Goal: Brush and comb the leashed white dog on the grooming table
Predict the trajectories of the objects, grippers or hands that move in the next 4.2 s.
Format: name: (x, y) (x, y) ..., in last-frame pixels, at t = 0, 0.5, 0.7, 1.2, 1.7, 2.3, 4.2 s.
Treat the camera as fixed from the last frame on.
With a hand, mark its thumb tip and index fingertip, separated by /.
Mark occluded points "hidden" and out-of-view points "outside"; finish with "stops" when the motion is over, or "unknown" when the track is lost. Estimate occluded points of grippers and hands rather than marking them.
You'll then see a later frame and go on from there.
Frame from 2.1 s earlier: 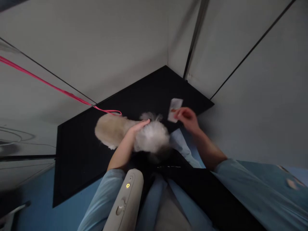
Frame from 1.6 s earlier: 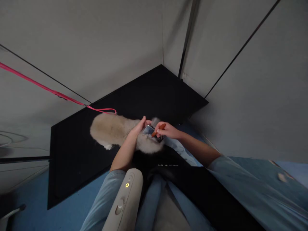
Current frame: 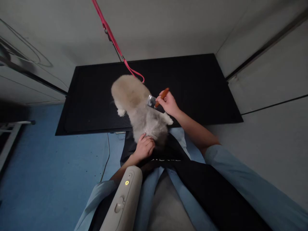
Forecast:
slicker brush with orange handle: (158, 100) (153, 111) (142, 115) (139, 100) (142, 91) (144, 90) (143, 99)
small fluffy white dog: (139, 108) (134, 109) (130, 102) (125, 101) (125, 102) (126, 103) (128, 101)
left hand: (154, 145)/(155, 147) (139, 138)/(141, 141) (113, 120)/(119, 129) (112, 121)/(117, 130) (114, 124)/(120, 133) (122, 126)/(126, 134) (121, 121)/(124, 116)
right hand: (153, 105)/(156, 102) (151, 109)/(154, 106) (146, 105)/(150, 103) (139, 97)/(142, 96) (140, 93)/(143, 92) (140, 92)/(143, 91) (142, 99)/(144, 99)

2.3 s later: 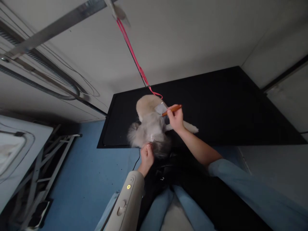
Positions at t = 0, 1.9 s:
slicker brush with orange handle: (167, 112) (165, 119)
left hand: (148, 145)/(151, 152) (145, 139)/(147, 134)

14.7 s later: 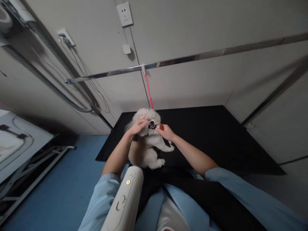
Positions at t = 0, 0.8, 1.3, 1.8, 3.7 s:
slicker brush with orange handle: (162, 128) (155, 139) (152, 129) (159, 141) (163, 114)
left hand: (149, 122)/(144, 128) (144, 115)/(146, 117) (148, 114)/(147, 117) (154, 112)/(146, 118) (153, 114)/(148, 115)
right hand: (155, 128)/(160, 132) (156, 144)/(152, 145) (154, 145)/(150, 144) (157, 140)/(153, 140) (166, 115)/(167, 115)

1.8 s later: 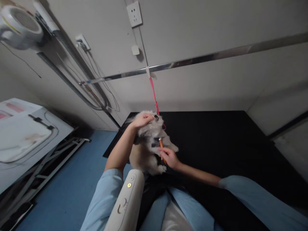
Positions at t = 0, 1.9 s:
slicker brush with orange handle: (161, 146) (167, 118)
right hand: (158, 145)/(156, 144) (170, 120)/(172, 120)

